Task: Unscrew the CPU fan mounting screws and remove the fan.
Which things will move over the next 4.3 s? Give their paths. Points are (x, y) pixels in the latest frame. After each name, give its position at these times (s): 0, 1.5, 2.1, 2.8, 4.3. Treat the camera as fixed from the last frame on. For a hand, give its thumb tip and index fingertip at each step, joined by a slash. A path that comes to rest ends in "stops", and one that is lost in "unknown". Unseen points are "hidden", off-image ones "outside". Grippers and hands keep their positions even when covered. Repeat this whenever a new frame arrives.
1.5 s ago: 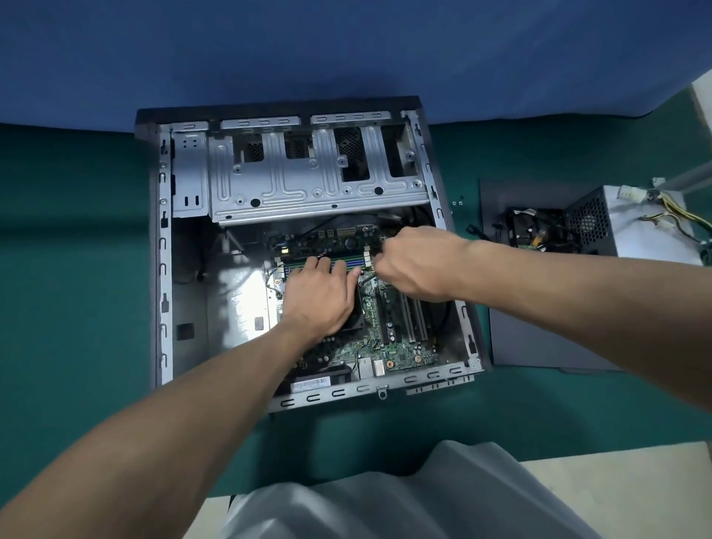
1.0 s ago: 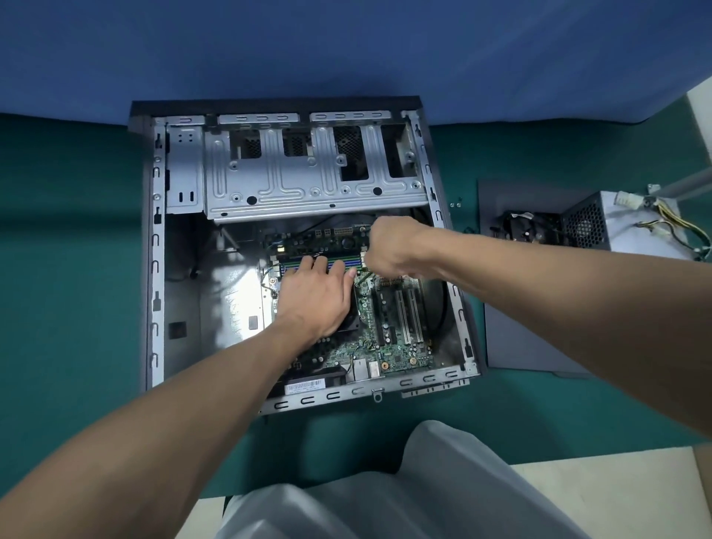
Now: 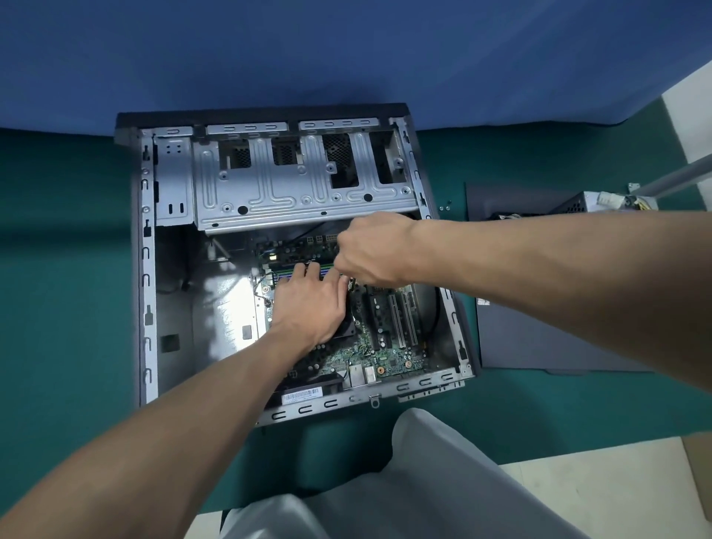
right hand: (343, 257)/(352, 262) (359, 260)/(374, 265) (359, 261)/(367, 267) (368, 274)/(364, 288) (366, 260)/(367, 274)

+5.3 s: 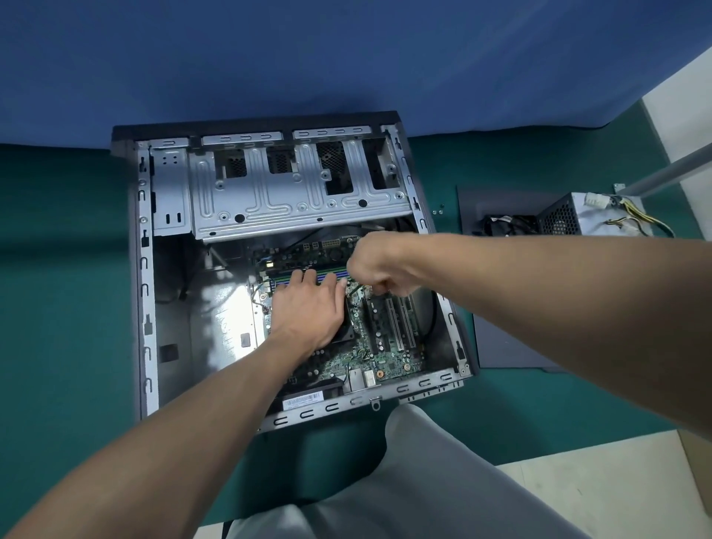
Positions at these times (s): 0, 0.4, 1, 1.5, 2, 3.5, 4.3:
left hand: (339, 279)/(324, 292) (329, 292)/(318, 298) (339, 281)/(324, 293) (326, 298)/(318, 297) (338, 281)/(322, 295) stops
right hand: (362, 273)/(362, 282) (338, 282)/(338, 282) (353, 279)/(371, 287) (340, 285)/(348, 286) (361, 259)/(366, 270) (350, 267)/(361, 275) (345, 254)/(349, 270)

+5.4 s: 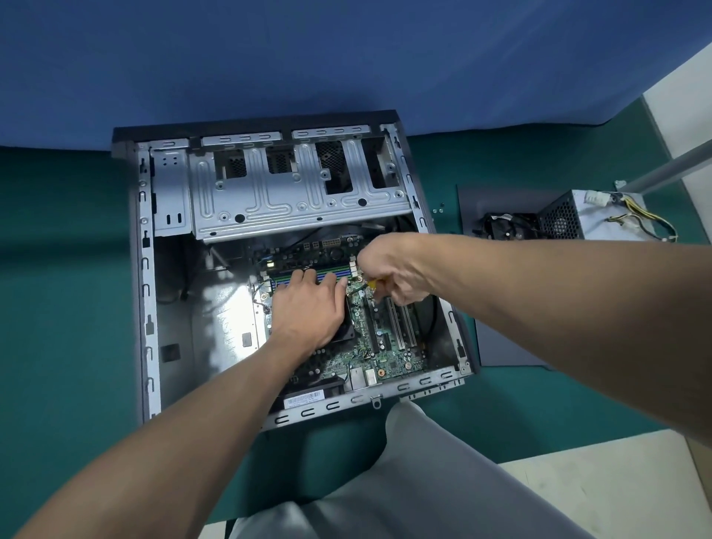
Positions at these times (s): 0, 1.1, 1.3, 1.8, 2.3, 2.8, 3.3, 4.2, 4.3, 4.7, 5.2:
right hand: (369, 276)/(367, 289) (367, 275)/(361, 284) (367, 271)/(367, 274) (347, 261)/(359, 272) (350, 270)/(354, 272) (359, 270)/(355, 280) (361, 266)/(363, 271) (338, 272)/(368, 270) (360, 260)/(366, 270) (356, 279)/(372, 276) (357, 257)/(364, 266)

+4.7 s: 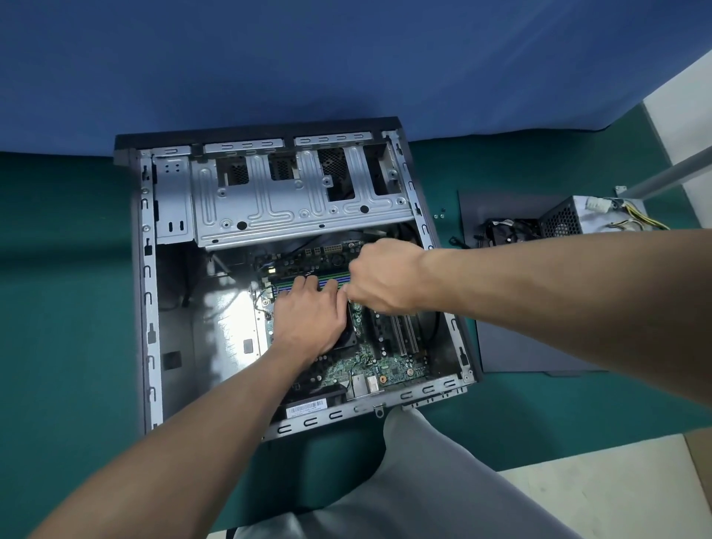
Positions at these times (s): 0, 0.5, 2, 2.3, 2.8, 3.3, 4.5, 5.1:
yellow-handled screwdriver: (372, 281) (371, 280) hidden hidden (359, 295) (413, 283) (417, 284) (408, 289)
left hand: (339, 288)/(325, 297) (341, 286)/(324, 303) (340, 289)/(324, 298) (340, 286)/(325, 298) (343, 285)/(324, 302) (363, 343)/(333, 279) (334, 354)/(328, 280) (346, 359)/(329, 280)
right hand: (358, 287)/(375, 285) (359, 264)/(366, 274) (338, 275)/(364, 280) (357, 276)/(369, 282) (379, 280)/(390, 292) (388, 282)/(401, 286) (419, 269)/(426, 283) (402, 289)/(409, 298)

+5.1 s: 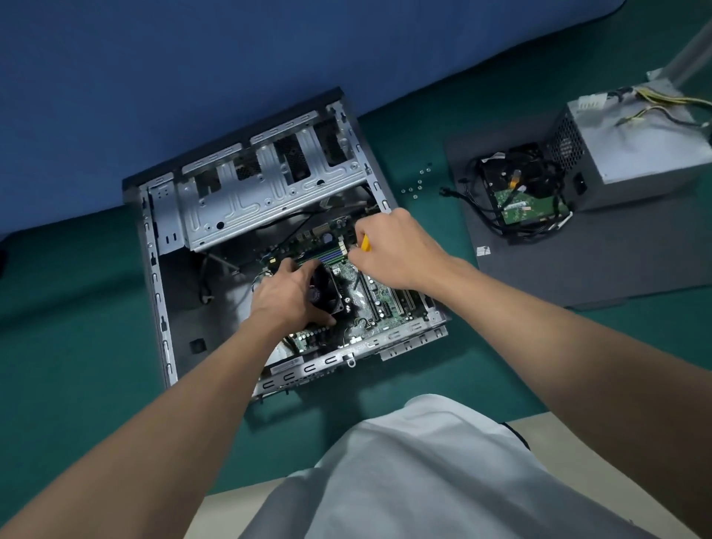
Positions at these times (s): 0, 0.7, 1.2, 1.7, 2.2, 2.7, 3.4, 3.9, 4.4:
yellow-handled screwdriver: (364, 246) (353, 263) (344, 281) (336, 297) (355, 283) (352, 284) (349, 285) hidden hidden
left hand: (336, 324)/(314, 256) (338, 319)/(315, 256) (339, 317)/(315, 255) (339, 316)/(315, 256) (324, 263)/(311, 273) (311, 270)/(312, 267) (325, 261)/(316, 275) (321, 270)/(312, 270) (321, 268)/(313, 273)
right hand: (357, 247)/(369, 254) (341, 265)/(352, 272) (343, 267)/(353, 279) (339, 280)/(349, 284) (353, 280)/(355, 287) (320, 299)/(338, 290) (348, 271)/(349, 280) unknown

